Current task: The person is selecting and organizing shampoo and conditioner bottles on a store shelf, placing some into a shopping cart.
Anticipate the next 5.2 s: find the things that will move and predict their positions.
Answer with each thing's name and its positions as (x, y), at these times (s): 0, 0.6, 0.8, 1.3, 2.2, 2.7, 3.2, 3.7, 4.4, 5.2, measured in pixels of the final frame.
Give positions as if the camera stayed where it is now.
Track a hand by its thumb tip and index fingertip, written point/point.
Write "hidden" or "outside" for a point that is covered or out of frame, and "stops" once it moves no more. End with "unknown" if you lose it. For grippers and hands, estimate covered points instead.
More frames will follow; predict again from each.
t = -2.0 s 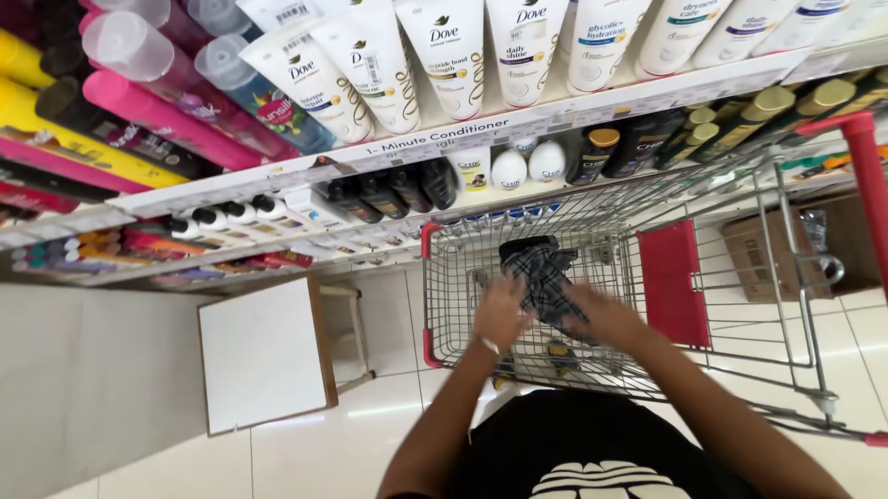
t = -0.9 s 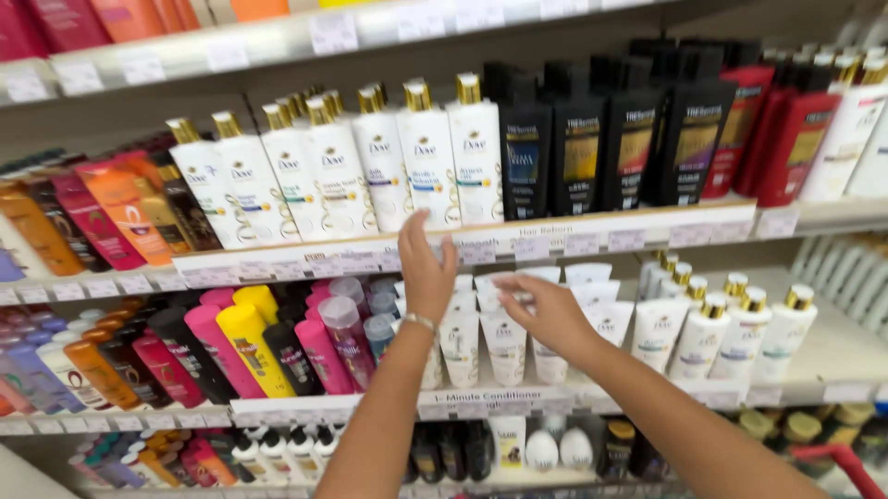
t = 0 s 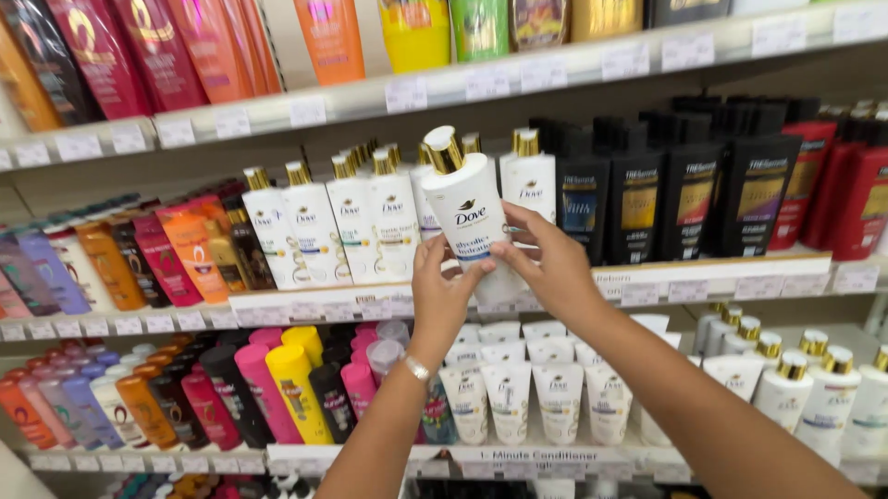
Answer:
white Dove bottle with blue label: (468, 208) outside outside outside outside stops
left hand: (495, 267)/(458, 235) outside outside outside outside outside outside outside outside outside
right hand: (497, 249)/(505, 208) outside outside outside outside outside outside outside outside outside

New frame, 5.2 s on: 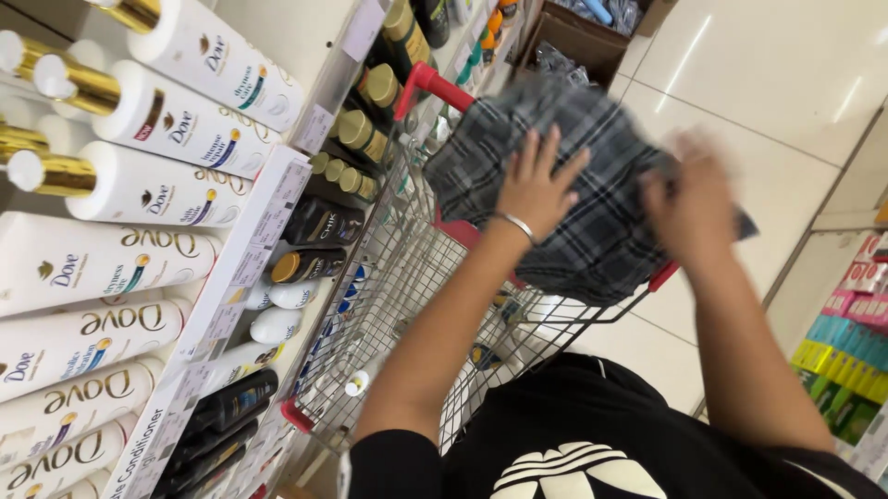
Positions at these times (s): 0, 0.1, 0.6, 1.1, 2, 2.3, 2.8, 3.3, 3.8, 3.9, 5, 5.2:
grey plaid cloth: (583, 187) (567, 206) (545, 219) hidden hidden (495, 283) stops
white Dove bottle with teal label: hidden hidden hidden hidden outside outside (427, 381) (436, 342) (443, 332) (444, 332) hidden hidden
left hand: (572, 198)/(586, 146) (578, 202)/(596, 156) (412, 235)/(391, 204) outside unknown
right hand: (649, 175)/(676, 143) (605, 208)/(620, 171) (514, 171)/(520, 146) outside outside (230, 466)/(201, 395) (446, 393)/(427, 363) (446, 353)/(427, 330) (454, 338)/(435, 318) (455, 339)/(437, 318) outside outside

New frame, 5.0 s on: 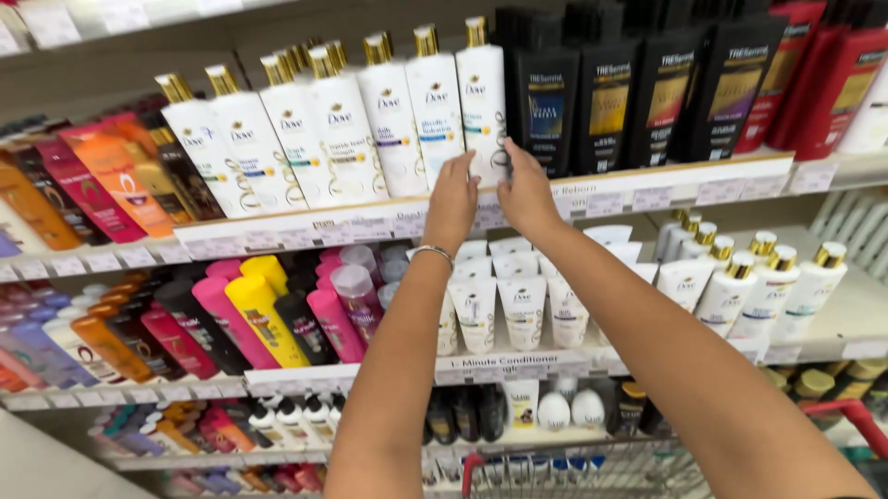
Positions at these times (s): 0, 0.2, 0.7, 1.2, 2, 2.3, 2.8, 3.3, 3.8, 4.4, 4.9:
white Dove bottle with teal label: (481, 104) (484, 103) (488, 118) (487, 114) (526, 165) (590, 339) outside outside outside outside outside
left hand: (474, 176)/(469, 150) (481, 172)/(470, 154) (477, 180)/(475, 177) (475, 180)/(477, 172) (504, 189)/(489, 134) (572, 379)/(544, 290) outside outside outside outside outside/(582, 490)
right hand: (504, 180)/(507, 140) (492, 175)/(508, 134) (483, 182)/(523, 145) (479, 179)/(513, 153) (491, 185)/(529, 140) (544, 348)/(577, 283) outside outside outside outside outside/(587, 497)

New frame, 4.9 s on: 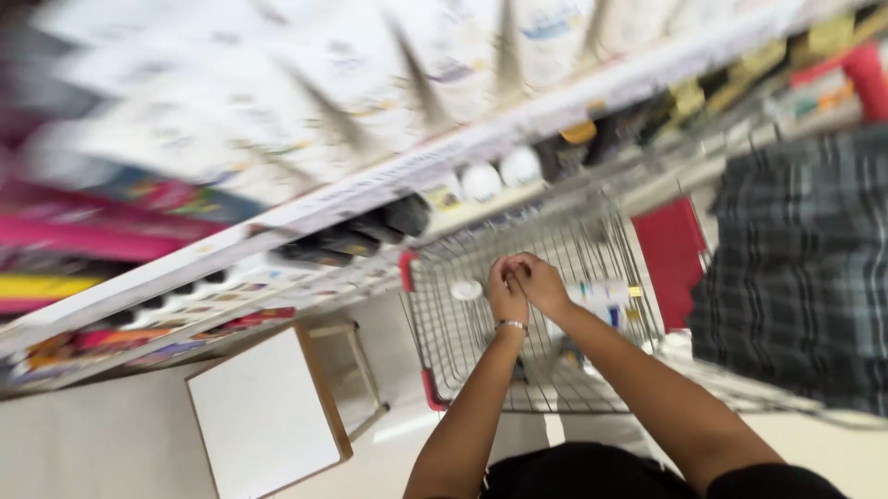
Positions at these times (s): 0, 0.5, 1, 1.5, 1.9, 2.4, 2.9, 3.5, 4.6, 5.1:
white Dove bottle with blue label: outside outside outside hidden hidden outside (488, 323) (483, 322) (447, 319) (447, 319)
left hand: (507, 272)/(504, 256) (291, 47)/outside outside outside outside (268, 144)/outside (488, 347)/(471, 316) (482, 326)/(473, 306) outside outside
right hand: (513, 265)/(510, 262) (317, 25)/outside outside outside outside (353, 97)/(344, 23) (494, 352)/(492, 327) (476, 333)/(469, 306) outside outside

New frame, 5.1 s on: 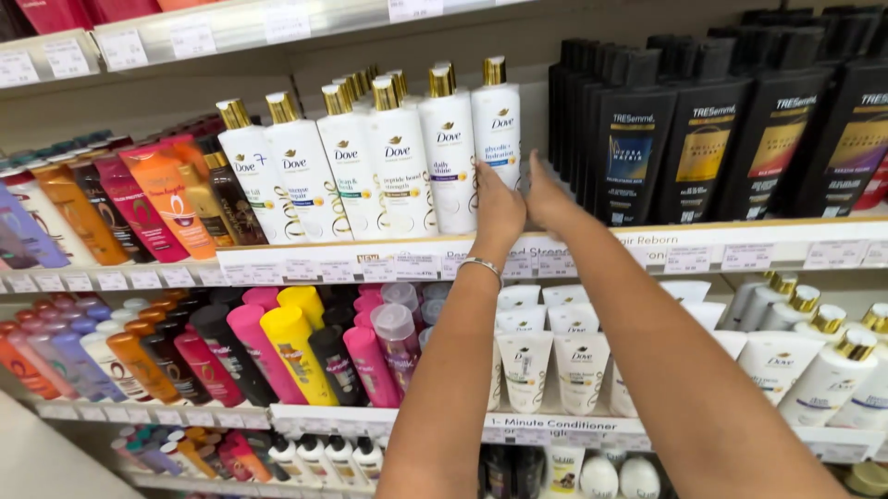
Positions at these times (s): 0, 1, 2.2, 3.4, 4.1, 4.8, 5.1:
white Dove bottle with blue label: (497, 132) (572, 238) outside outside outside hidden hidden
left hand: (510, 188)/(478, 161) (549, 253)/(514, 193) outside outside outside outside (634, 485)/(634, 465)
right hand: (512, 196)/(533, 149) (518, 231)/(556, 197) outside outside outside outside outside

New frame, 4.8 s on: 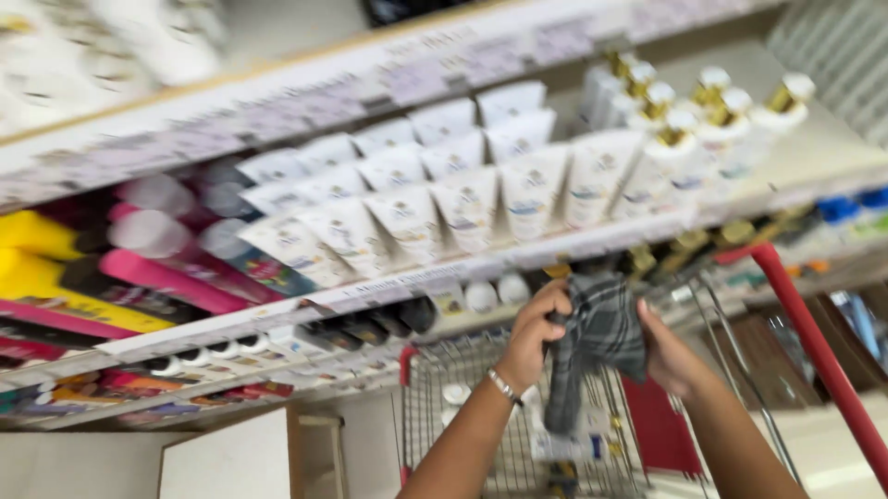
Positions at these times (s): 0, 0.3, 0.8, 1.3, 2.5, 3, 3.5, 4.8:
grey plaid cloth: (594, 333) (549, 295) (514, 186) (450, 183) (468, 176) (457, 163) (453, 160) (533, 405)
left hand: (556, 330)/(563, 318) (432, 277)/(437, 261) (292, 81)/(281, 74) (312, 123)/(312, 121) (283, 64)/(288, 79) (280, 56)/(289, 71) (267, 31)/(296, 72) (352, 389)/(352, 348)
right hand: (643, 303)/(607, 311) (599, 265)/(587, 261) (469, 68)/(462, 78) (336, 82)/(352, 98) (350, 113)/(348, 124) (336, 109)/(306, 95) (338, 147)/(315, 130) (447, 414)/(448, 402)

